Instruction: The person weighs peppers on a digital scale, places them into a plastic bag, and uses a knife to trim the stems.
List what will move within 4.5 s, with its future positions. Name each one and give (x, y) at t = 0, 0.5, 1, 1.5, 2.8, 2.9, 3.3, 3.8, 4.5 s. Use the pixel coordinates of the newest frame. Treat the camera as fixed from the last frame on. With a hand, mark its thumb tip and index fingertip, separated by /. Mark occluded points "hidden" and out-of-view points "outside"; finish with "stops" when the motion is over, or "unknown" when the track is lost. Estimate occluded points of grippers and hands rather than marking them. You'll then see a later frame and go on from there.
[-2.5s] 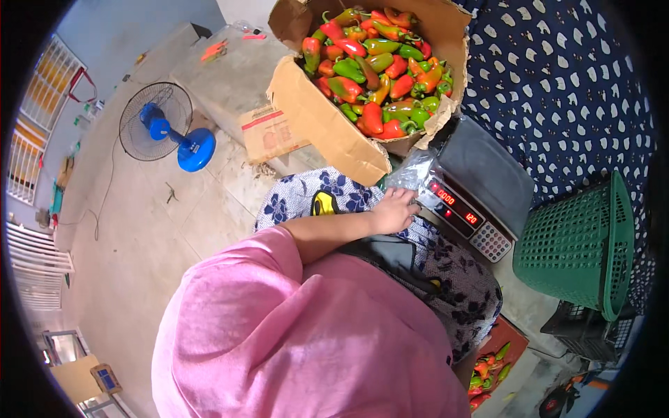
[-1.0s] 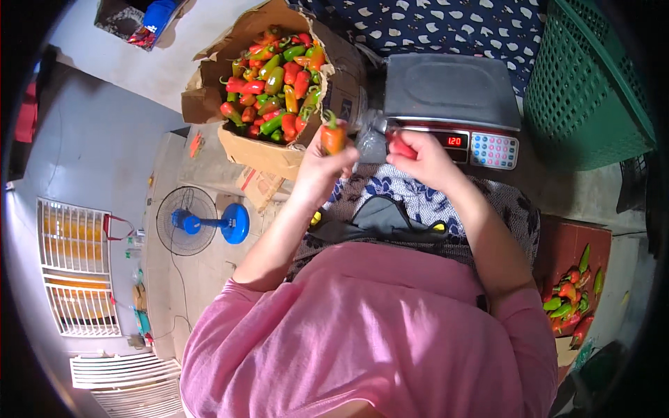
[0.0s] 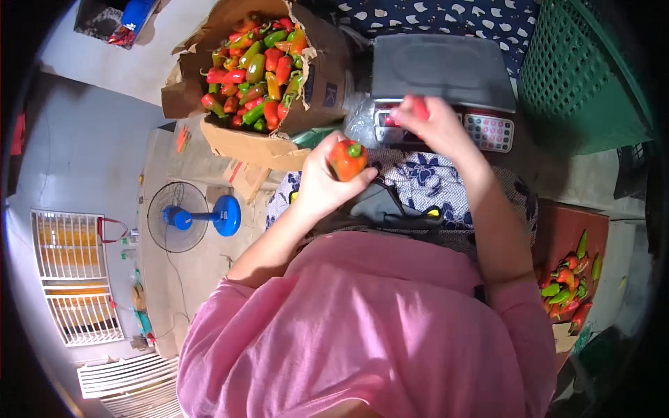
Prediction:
red-handled knife: (412, 110) (370, 163) (419, 105) (384, 137) (430, 100) (438, 98) (422, 95) (365, 150) (469, 86)
orange pepper: (347, 160) (347, 157) (349, 208) (366, 148) (473, 77) stops
green pepper: hidden hidden hidden hidden (247, 91) (219, 92) (326, 128) (351, 145) (375, 168)
left hand: (372, 176)/(351, 161) (370, 175)/(359, 159) (365, 208)/(361, 192) (375, 166)/(351, 126) (249, 104)/(241, 104) (225, 99)/(228, 100) (325, 134)/(319, 114) (366, 155)/(354, 153) (383, 172)/(369, 166)
right hand: (404, 102)/(413, 110) (379, 162)/(389, 154) (415, 110)/(418, 114) (367, 143)/(367, 127) (431, 88)/(418, 97) (440, 84)/(424, 92) (424, 89)/(409, 95) (367, 157)/(378, 145) (456, 82)/(451, 89)

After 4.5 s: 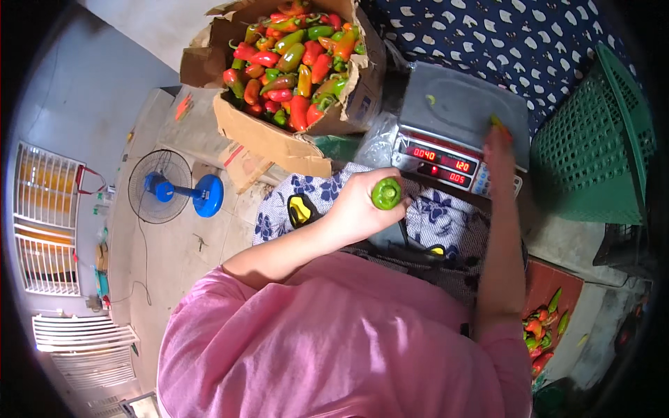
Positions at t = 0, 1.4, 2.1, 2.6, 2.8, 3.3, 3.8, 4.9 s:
red-handled knife: (495, 138) (515, 124) (516, 151) (395, 161) (399, 155) (418, 154) (413, 155) (416, 136)
green pepper: (387, 193) (478, 124) stops
left hand: (404, 204)/(391, 194) (359, 209)/(369, 186) (248, 58)/(250, 56) (288, 69)/(274, 61) (270, 58)/(263, 52) (253, 66)/(256, 65) (282, 44)/(283, 38) (303, 44)/(296, 38)
right hand: (486, 132)/(477, 136) (513, 127)/(514, 123) (521, 111)/(512, 108) (393, 169)/(400, 169) (396, 165)/(402, 164) (407, 157)/(410, 155) (404, 158)/(408, 159) (414, 144)/(413, 141)

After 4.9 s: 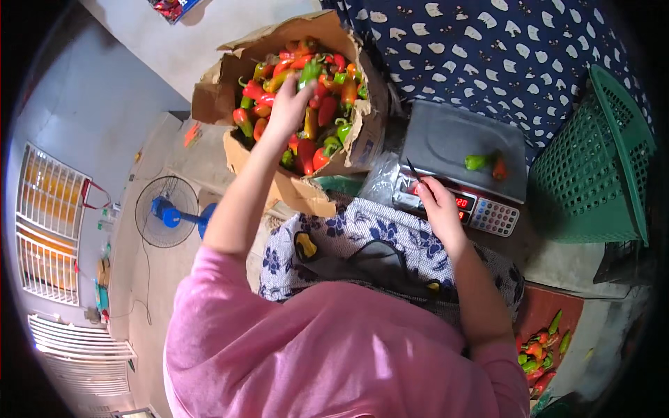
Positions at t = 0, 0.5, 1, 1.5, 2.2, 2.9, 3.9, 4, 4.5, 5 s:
red-handled knife: (418, 179) (394, 225) (527, 198) (461, 199) (462, 186) (455, 195) (420, 186) (431, 184) (418, 195) (423, 197)
green pepper: (309, 73) (374, 204) (383, 235) (437, 175) (452, 156) (456, 148) stops
red pepper: hidden hidden hidden hidden hidden hidden (292, 93) (305, 106) (375, 173) (392, 194)
left hand: (312, 88)/(305, 80) (386, 216)/(372, 203) (394, 230)/(382, 219) (394, 220)/(390, 183) (259, 108)/(258, 104) (252, 96)/(252, 92) (297, 90)/(288, 79) (290, 99)/(304, 90) (357, 163)/(376, 151) (384, 185)/(407, 188)
right hand: (416, 187)/(416, 183) (385, 239)/(399, 221) (524, 164)/(512, 169) (451, 172)/(449, 169) (453, 168)/(456, 158) (454, 178)/(455, 175) (411, 189)/(416, 184) (418, 187)/(420, 183) (430, 191)/(420, 190) (432, 194)/(422, 191)

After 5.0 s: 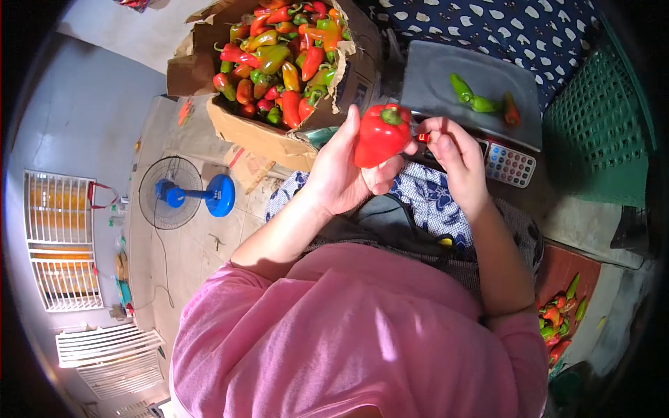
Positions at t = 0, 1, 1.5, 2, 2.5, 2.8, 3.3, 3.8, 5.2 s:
red-handled knife: (423, 138) (395, 169) (419, 158) (495, 88) (517, 96) (521, 93) (519, 98) (469, 54) (373, 195)
red pepper: (382, 134) (373, 161) (395, 157) (488, 81) (473, 77) (470, 69) (466, 57) (461, 47) (475, 77)
left hand: (372, 126)/(401, 127) (393, 182)/(381, 159) (399, 179)/(387, 140) (416, 203)/(420, 178) outside/(245, 406) outside/(209, 389) (175, 387)/(196, 367) (309, 80)/(300, 69) (315, 76)/(309, 70)
right hand: (434, 134)/(422, 131) (409, 161)/(425, 150) (399, 160)/(399, 134) (480, 84)/(500, 70) (502, 84)/(515, 70) (511, 82)/(511, 73) (514, 84)/(512, 78) (474, 57)/(467, 43) (370, 200)/(383, 194)

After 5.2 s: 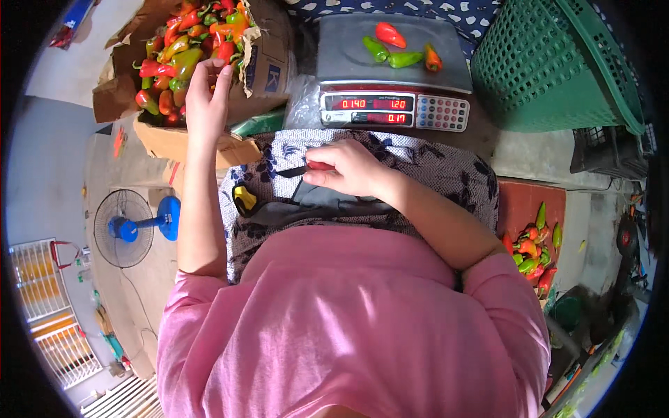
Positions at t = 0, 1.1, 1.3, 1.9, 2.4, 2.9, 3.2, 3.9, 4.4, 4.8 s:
red-handled knife: (305, 168) (336, 138) (335, 137) (333, 139) (333, 139) (334, 126) (374, 90) (350, 138) (348, 130) (354, 129)
stubby green pepper: hidden hidden hidden hidden hidden (205, 76) (177, 66) (165, 59) (145, 81) (145, 81)
left hand: (227, 67)/(222, 63) (155, 94)/(157, 92) (187, 97)/(176, 87) (112, 78)/(119, 81) (165, 83)/(168, 75) (192, 92)/(192, 71) (154, 69)/(176, 61) (174, 51)/(157, 43) (203, 55)/(181, 52) (181, 67)/(168, 66)
right hand: (303, 173)/(316, 165) (327, 145)/(347, 145) (327, 144)/(347, 144) (323, 145)/(342, 146) (323, 146)/(344, 147) (330, 131)/(348, 135) (367, 86)/(365, 106) (341, 148)/(356, 145) (348, 140)/(359, 139) (353, 135)/(362, 136)

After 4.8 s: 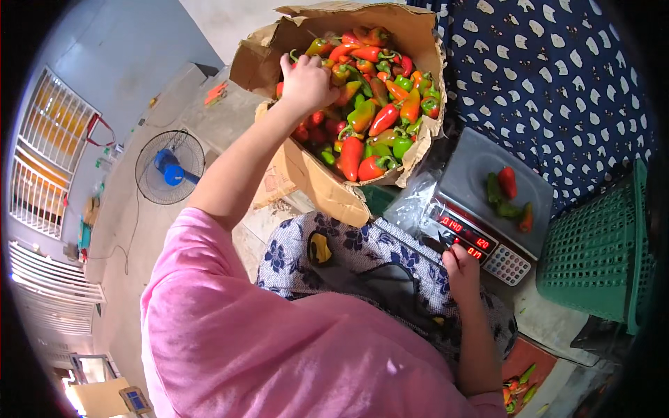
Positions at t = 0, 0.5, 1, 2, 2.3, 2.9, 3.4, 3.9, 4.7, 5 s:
red-handled knife: (444, 250) (447, 250) (455, 245) (431, 256) (432, 260) (505, 236) (445, 260) (412, 267) (471, 204) (482, 194)
slender green pepper: hidden hidden (389, 53) (441, 255) (441, 259) (462, 235) (504, 207) (500, 222) (494, 220) (503, 205)
left hand: (335, 90)/(322, 77) (414, 89)/(400, 74) (369, 40)/(397, 50) (422, 258)/(420, 245) (427, 263)/(423, 251) (449, 234)/(443, 215) (469, 218)/(475, 192) (423, 259)/(427, 245) (418, 260)/(417, 262) (417, 260)/(417, 262)
right hand: (442, 255)/(446, 259) (452, 251)/(451, 253) (458, 244)/(456, 245) (426, 266)/(436, 259) (426, 271)/(435, 258) (508, 225)/(494, 226) (438, 270)/(450, 266) (406, 280)/(422, 270) (465, 209)/(465, 213) (479, 197)/(482, 189)

